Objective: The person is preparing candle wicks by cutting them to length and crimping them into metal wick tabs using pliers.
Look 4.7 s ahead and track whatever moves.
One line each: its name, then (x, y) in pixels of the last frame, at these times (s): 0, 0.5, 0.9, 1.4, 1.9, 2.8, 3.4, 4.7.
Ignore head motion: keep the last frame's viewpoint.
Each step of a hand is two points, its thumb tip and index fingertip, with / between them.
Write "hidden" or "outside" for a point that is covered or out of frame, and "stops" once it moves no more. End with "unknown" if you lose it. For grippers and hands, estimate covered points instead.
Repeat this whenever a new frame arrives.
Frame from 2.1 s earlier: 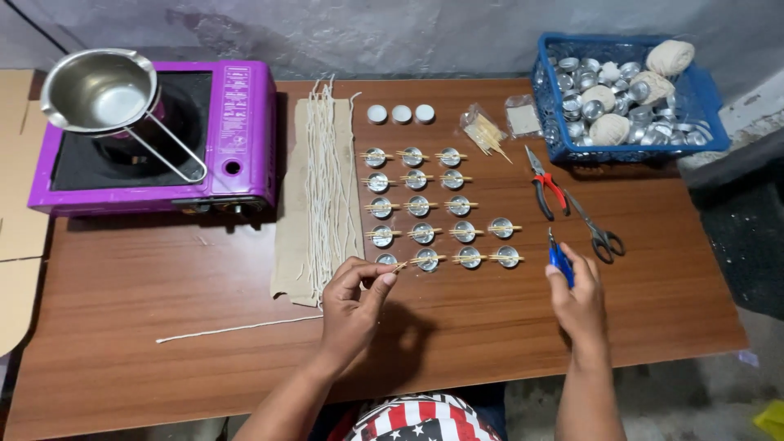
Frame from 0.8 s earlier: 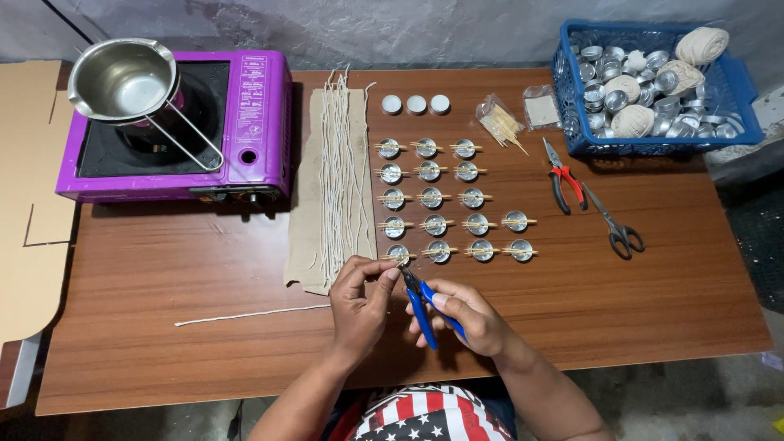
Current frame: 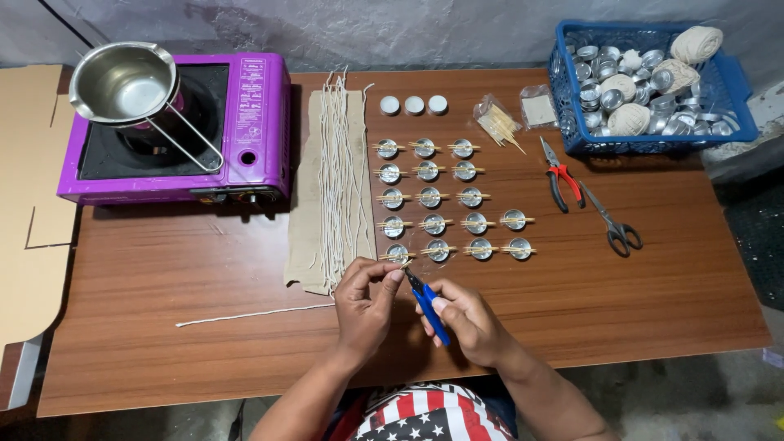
blue-handled flush cutters: (428, 303) (539, 238) (568, 232) (574, 241) stops
wire-bound toothpick wick holder: (398, 267) (393, 260) (416, 261) (429, 282) (406, 288) (413, 285) (408, 294) (412, 294)
left hand: (398, 272)/(400, 267) (394, 265)/(393, 261) (413, 268)/(413, 266) (424, 288)/(424, 285) (409, 295)/(409, 289) (409, 290)/(408, 286) (404, 295)/(408, 291) (409, 301)/(409, 298)
right hand: (436, 302)/(420, 310) (541, 258)/(536, 238) (563, 239)/(577, 231) (510, 266)/(507, 255) (426, 283)/(426, 278) (426, 287)/(428, 284) (421, 292)/(420, 289) (419, 295)/(422, 293)

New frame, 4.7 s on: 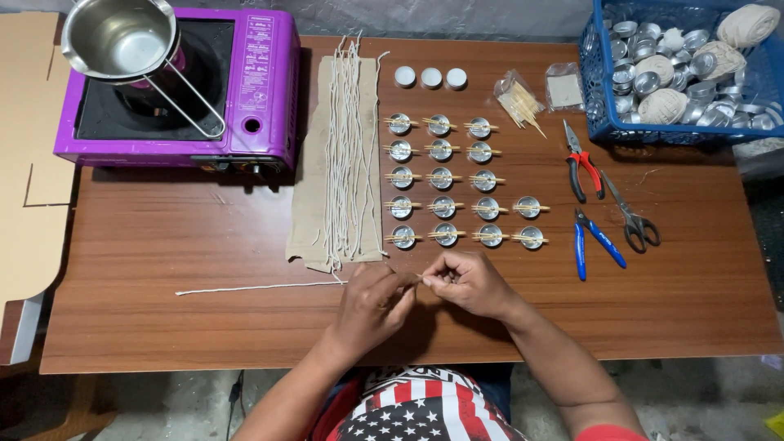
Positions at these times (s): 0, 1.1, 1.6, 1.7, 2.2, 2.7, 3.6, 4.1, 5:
red and black long-nose pliers: (579, 159) (579, 159) (579, 159) (579, 159) (579, 159) (579, 159) (579, 159) (579, 159) (509, 227)
wire-bound toothpick wick holder: (416, 279) (416, 282) (420, 283) (422, 286) (425, 278) (428, 240) (423, 244) (427, 244) (406, 240)
left hand: (414, 287)/(414, 283) (418, 289)/(417, 281) (427, 289)/(422, 280) (425, 289)/(421, 281) (426, 286)/(426, 277) (423, 245)/(425, 239) (432, 259)/(430, 252) (429, 253)/(427, 245) (406, 249)/(407, 241)
right hand: (423, 281)/(427, 278) (426, 282)/(427, 283) (429, 281)/(433, 283) (432, 281)/(434, 285) (435, 274)/(438, 275) (552, 239)/(588, 222) (653, 227)/(655, 223) (567, 193)/(583, 186) (513, 261)/(494, 238)

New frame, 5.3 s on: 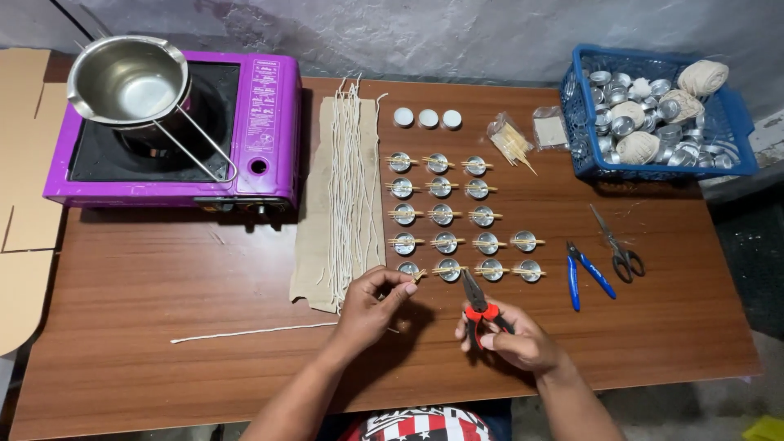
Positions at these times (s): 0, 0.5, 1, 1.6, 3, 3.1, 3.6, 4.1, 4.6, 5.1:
red and black long-nose pliers: (481, 312) (470, 325) (466, 316) (461, 319) (461, 325) (460, 326) (462, 325) (458, 323) stops
wire-bound toothpick wick holder: (414, 281) (418, 282) (425, 288) (425, 295) stops
left hand: (414, 287)/(411, 284) (417, 291)/(417, 288) (422, 294)/(421, 293) (423, 299)/(423, 301) stops
right hand: (484, 342)/(462, 318) (468, 344)/(483, 343) (463, 335)/(480, 338) (455, 336)/(479, 339) (456, 358)/(484, 353) (457, 351)/(489, 356) (460, 354)/(488, 355) (456, 365)/(484, 355) (456, 354)/(489, 354) (458, 356)/(473, 350)

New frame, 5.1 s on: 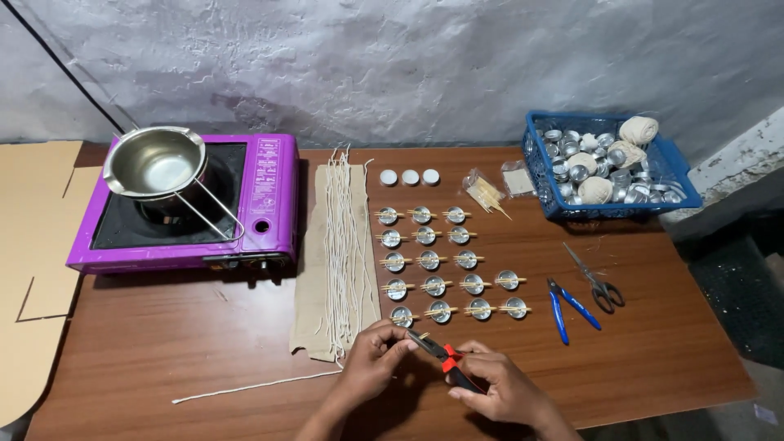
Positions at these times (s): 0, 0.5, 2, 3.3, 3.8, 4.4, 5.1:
red and black long-nose pliers: (450, 359) (448, 359) (447, 359) (453, 373) (453, 378) (453, 383) (451, 384)
wire-bound toothpick wick holder: (416, 338) (414, 337) (412, 335) (418, 375) (417, 381) (415, 388) (415, 387)
left hand: (415, 342)/(415, 344) (411, 340)/(413, 341) (409, 340)/(409, 341) (413, 383)/(413, 382) (412, 387)/(414, 386) (412, 395)/(414, 399) (411, 395)/(413, 398)
right hand: (450, 394)/(465, 387) (449, 401)/(444, 380) (449, 396)/(469, 392) (465, 417)/(482, 396) (465, 412)/(480, 399) (469, 423)/(482, 407) (465, 426)/(480, 406)

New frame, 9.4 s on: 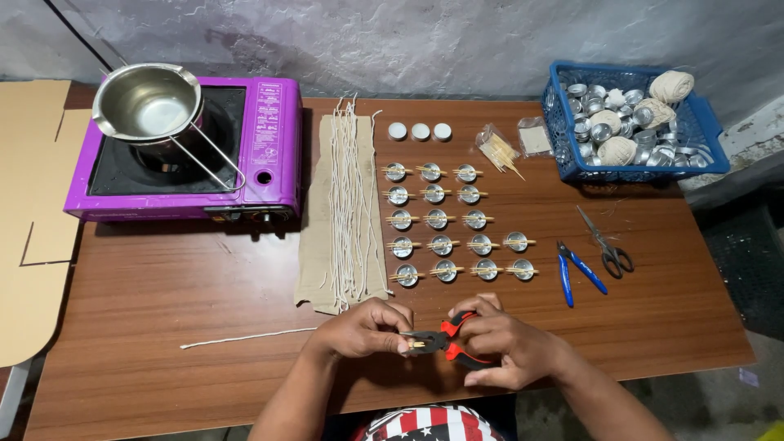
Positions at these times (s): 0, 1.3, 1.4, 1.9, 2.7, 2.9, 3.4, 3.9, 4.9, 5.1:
red and black long-nose pliers: (452, 341) (452, 341) (452, 340) (455, 322) (451, 320) (451, 319) (451, 318) (445, 317) (523, 276) (581, 246)
wire-bound toothpick wick holder: (414, 344) (412, 342) (412, 340) (420, 305) (418, 301) (419, 300) (419, 297) (418, 293) (413, 282) (406, 285)
left hand: (410, 349)/(411, 353) (408, 348)/(412, 348) (409, 346)/(412, 346) (418, 312)/(422, 312) (415, 307)/(418, 305) (415, 306)/(417, 305) (415, 305)/(417, 302) (415, 297)/(411, 293) (411, 291)/(412, 280) (408, 293)/(410, 280)
right hand: (465, 386)/(479, 362) (464, 381)/(480, 362) (463, 381)/(479, 363) (459, 364)/(484, 355) (459, 366)/(446, 342) (459, 361)/(448, 339) (459, 364)/(446, 337) (447, 364)/(444, 351) (526, 309)/(528, 310) (582, 265)/(593, 278)

